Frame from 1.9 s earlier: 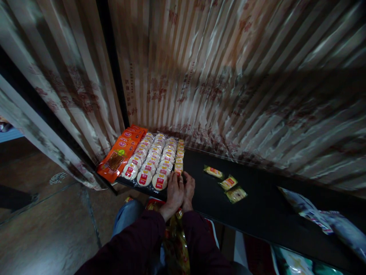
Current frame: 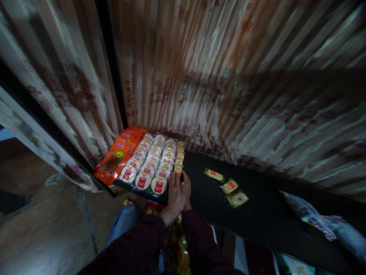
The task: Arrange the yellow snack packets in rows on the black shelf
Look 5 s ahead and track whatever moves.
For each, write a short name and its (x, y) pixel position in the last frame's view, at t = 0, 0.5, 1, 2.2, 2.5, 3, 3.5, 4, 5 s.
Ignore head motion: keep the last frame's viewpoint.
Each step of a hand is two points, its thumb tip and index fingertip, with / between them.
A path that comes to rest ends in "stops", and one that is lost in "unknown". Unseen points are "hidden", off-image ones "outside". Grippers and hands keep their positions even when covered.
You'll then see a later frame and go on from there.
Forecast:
left hand: (182, 184)/(178, 173) (182, 184)/(178, 173) (182, 184)/(178, 174) (183, 185)/(178, 173) (185, 195)/(183, 182) (181, 232)/(182, 218) (161, 256)/(163, 249) (158, 243)/(158, 232) (161, 231)/(162, 224)
right hand: (179, 180)/(180, 172) (179, 179)/(180, 171) (179, 179)/(180, 171) (185, 170)/(185, 166) (186, 179)/(185, 174) (183, 214)/(180, 199) (169, 247)/(165, 237) unknown

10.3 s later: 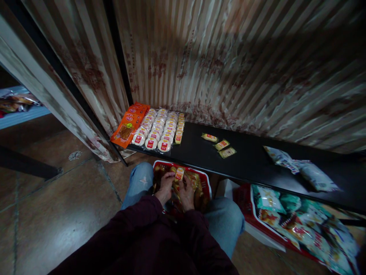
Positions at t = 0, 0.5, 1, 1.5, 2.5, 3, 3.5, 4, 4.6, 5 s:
yellow snack packet with red label: (180, 174) (180, 168) (181, 157) (178, 153) (179, 145) (178, 144) (178, 142) (179, 139) (178, 141) (178, 142)
left hand: (176, 179)/(175, 175) (176, 173)/(178, 169) (176, 164)/(178, 159) (176, 160)/(177, 154) (176, 154)/(178, 148) (177, 152)/(178, 146) (175, 154)/(179, 146) (178, 153)/(180, 142) (181, 146)/(182, 135) (181, 142)/(182, 133)
right hand: (181, 180)/(181, 175) (182, 174)/(182, 169) (182, 163)/(182, 158) (180, 159)/(181, 154) (180, 150)/(181, 145) (179, 149)/(180, 144) (180, 147)/(181, 144) (185, 137)/(185, 135) (189, 132)/(189, 131) (188, 128)/(185, 127)

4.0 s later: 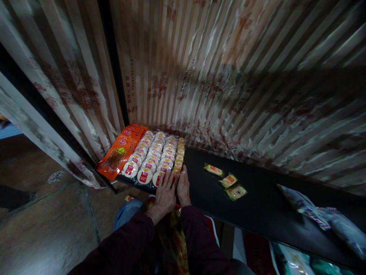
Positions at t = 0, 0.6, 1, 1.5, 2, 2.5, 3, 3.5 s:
left hand: (175, 190)/(178, 176) (180, 182)/(181, 169) (179, 176)/(181, 164) (179, 164)/(179, 155) (179, 163)/(179, 154) (180, 162)/(177, 155) (181, 166)/(181, 158) (182, 213)/(189, 194)
right hand: (185, 172)/(184, 166) (189, 165)/(189, 161) (188, 160)/(184, 155) (191, 152)/(187, 150) (193, 150)/(188, 149) (191, 144)/(186, 143) (193, 162)/(188, 160) (188, 188)/(184, 184)

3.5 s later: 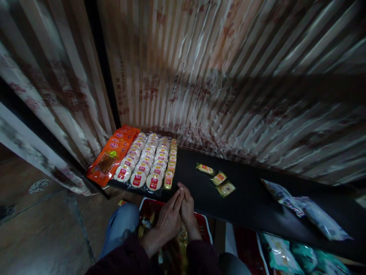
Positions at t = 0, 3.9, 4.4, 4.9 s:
yellow snack packet with red label: hidden (170, 228) (172, 230) (170, 238)
left hand: (176, 213)/(183, 194) (163, 236)/(167, 229) (166, 236)/(168, 227) (161, 237)/(167, 231)

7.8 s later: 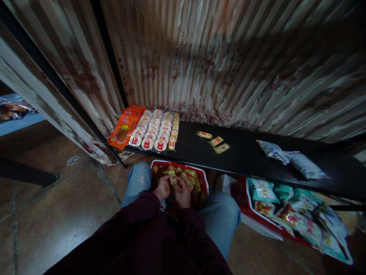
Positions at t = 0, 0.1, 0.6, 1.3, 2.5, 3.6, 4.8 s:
yellow snack packet with red label: (173, 180) (173, 181) (177, 176) (179, 174) (172, 148) (175, 146) (174, 143)
right hand: (175, 182)/(175, 179) (176, 183)/(175, 180) (176, 181)/(178, 178) (181, 179)/(181, 173) (174, 152)/(176, 147) (174, 148)/(177, 146) (175, 143)/(179, 140)

